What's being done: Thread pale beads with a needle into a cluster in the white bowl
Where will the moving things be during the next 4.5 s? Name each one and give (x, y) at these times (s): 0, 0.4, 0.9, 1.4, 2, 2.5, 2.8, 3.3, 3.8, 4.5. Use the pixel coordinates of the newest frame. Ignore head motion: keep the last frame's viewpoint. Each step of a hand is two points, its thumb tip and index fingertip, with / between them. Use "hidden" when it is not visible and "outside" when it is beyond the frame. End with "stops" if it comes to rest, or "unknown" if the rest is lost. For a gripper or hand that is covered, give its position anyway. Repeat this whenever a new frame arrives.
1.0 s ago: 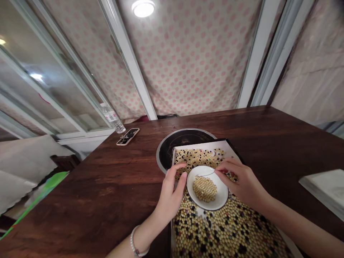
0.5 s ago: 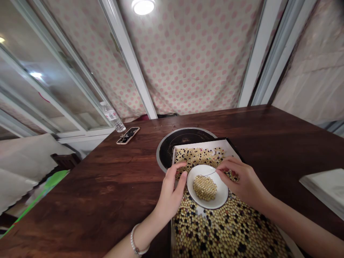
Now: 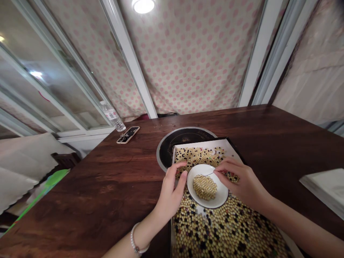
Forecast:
left hand: (185, 173)/(187, 166) (185, 173)/(186, 165) (185, 174)/(186, 165) (185, 174)/(186, 165) (184, 174)/(187, 165) (185, 174)/(187, 166) (185, 174)/(187, 166) (180, 182)/(187, 178) (182, 203)/(190, 210) (201, 240)/(202, 237)
right hand: (219, 173)/(217, 176) (221, 172)/(219, 176) (221, 172)/(219, 176) (220, 174)/(217, 178) (220, 174)/(219, 179) (221, 174)/(219, 178) (221, 173)/(219, 178) (223, 170)/(221, 173) (224, 169)/(223, 172) (224, 171)/(224, 174)

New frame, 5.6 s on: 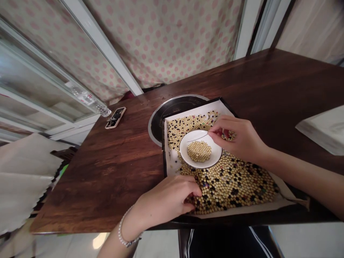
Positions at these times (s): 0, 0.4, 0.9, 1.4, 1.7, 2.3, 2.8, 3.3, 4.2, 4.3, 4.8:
thin beading needle: (198, 138) (197, 140) (198, 141) (197, 139) (198, 137) (198, 134) (197, 145) stops
left hand: (190, 203)/(200, 200) (192, 201)/(197, 187) (194, 202)/(201, 200) (199, 204)/(201, 206) (195, 197)/(197, 200) (184, 152)/(181, 152) (186, 152)/(181, 153) (183, 152)/(180, 154) stops
right hand: (212, 135)/(213, 138) (212, 135)/(212, 139) (212, 137)/(212, 140) (212, 135)/(213, 139) (213, 134)/(212, 138) (215, 133)/(213, 135) (215, 145)/(213, 147) (217, 147)/(214, 148) stops

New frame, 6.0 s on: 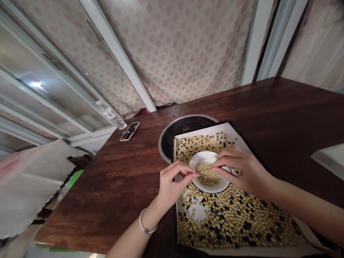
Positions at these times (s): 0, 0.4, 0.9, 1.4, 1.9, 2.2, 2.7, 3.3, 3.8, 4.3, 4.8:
thin beading needle: (205, 170) (205, 173) (208, 154) (204, 162) (203, 168) (203, 169) (203, 169) (203, 168) (210, 168) (210, 149) (211, 147)
small pale bead: (197, 173) (196, 174) (193, 166) (188, 162) (186, 167) (188, 167) hidden hidden hidden hidden hidden
left hand: (199, 176)/(195, 176) (200, 178)/(198, 174) (193, 169)/(191, 164) (187, 164)/(179, 158) (187, 170)/(180, 162) (185, 171)/(184, 161) (187, 170)/(187, 162) (186, 170)/(192, 161) (193, 173)/(207, 164) (194, 163)/(196, 159) (207, 168)/(208, 166)
right hand: (216, 170)/(214, 172) (214, 174)/(212, 178) (220, 158)/(218, 161) (220, 165)/(220, 171) (220, 169)/(221, 176) (220, 170)/(222, 177) (220, 169)/(222, 177) (220, 170)/(221, 176) (218, 172)/(221, 177) (224, 149)/(223, 153) (224, 148)/(222, 152)

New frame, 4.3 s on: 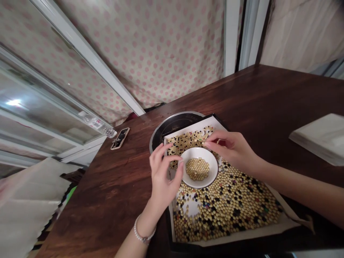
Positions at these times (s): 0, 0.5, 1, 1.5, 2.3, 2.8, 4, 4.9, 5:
thin beading needle: (193, 147) (195, 145) (195, 144) (194, 146) (188, 160) stops
small pale bead: hidden hidden hidden (188, 160) (174, 161) stops
left hand: (180, 164)/(181, 160) (196, 165)/(197, 163) (196, 163)/(195, 162) (186, 160)/(188, 159) (172, 161)/(172, 161) stops
right hand: (206, 146)/(206, 149) (207, 145)/(205, 148) (207, 145)/(205, 148) (206, 147)/(205, 150) (205, 159)/(204, 163) stops

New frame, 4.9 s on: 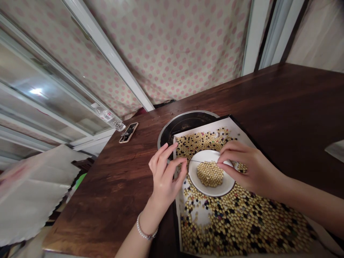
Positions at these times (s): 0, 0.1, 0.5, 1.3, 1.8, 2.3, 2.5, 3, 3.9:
thin beading needle: (203, 162) (202, 162) (204, 164) (207, 166) (208, 168) (209, 167) stops
small pale bead: (187, 161) (186, 161) (192, 165) (209, 177) (201, 171) (201, 172) (202, 175) hidden hidden
left hand: (184, 162)/(186, 162) (184, 163)/(186, 162) (189, 166)/(192, 166) (208, 179)/(214, 175) (201, 172)/(205, 171) stops
right hand: (222, 163)/(221, 168) (221, 164)/(220, 168) (221, 165)/(220, 170) (215, 177)/(213, 180) (220, 164)/(219, 167) (218, 165)/(219, 170) (219, 166)/(220, 170) (220, 165)/(223, 170) (221, 163)/(224, 168)

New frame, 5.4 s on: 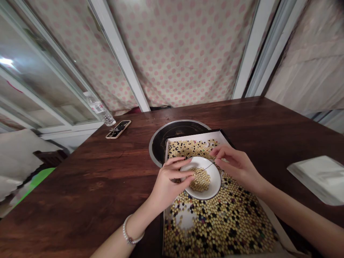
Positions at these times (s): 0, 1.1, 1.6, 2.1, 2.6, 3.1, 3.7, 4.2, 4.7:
thin beading needle: (206, 168) (207, 161) (209, 163) (209, 164) (210, 165) (210, 167) (210, 168) (210, 167) (209, 162)
small pale bead: hidden hidden hidden hidden hidden hidden (183, 224) (181, 212) (184, 183)
left hand: (193, 177)/(198, 175) (186, 166)/(191, 165) (170, 179)/(181, 171) (176, 200)/(186, 203) (180, 215)/(183, 204) (178, 222)/(182, 219) (182, 223)/(185, 227) (183, 214)/(190, 218) (190, 190)/(190, 185)
right hand: (216, 162)/(218, 167) (222, 154)/(225, 159) (223, 155)/(224, 160) (221, 157)/(223, 161) (220, 158)/(223, 164) (219, 161)/(221, 165) (219, 161)/(220, 165) (219, 161)/(220, 165) (223, 159)/(224, 163)

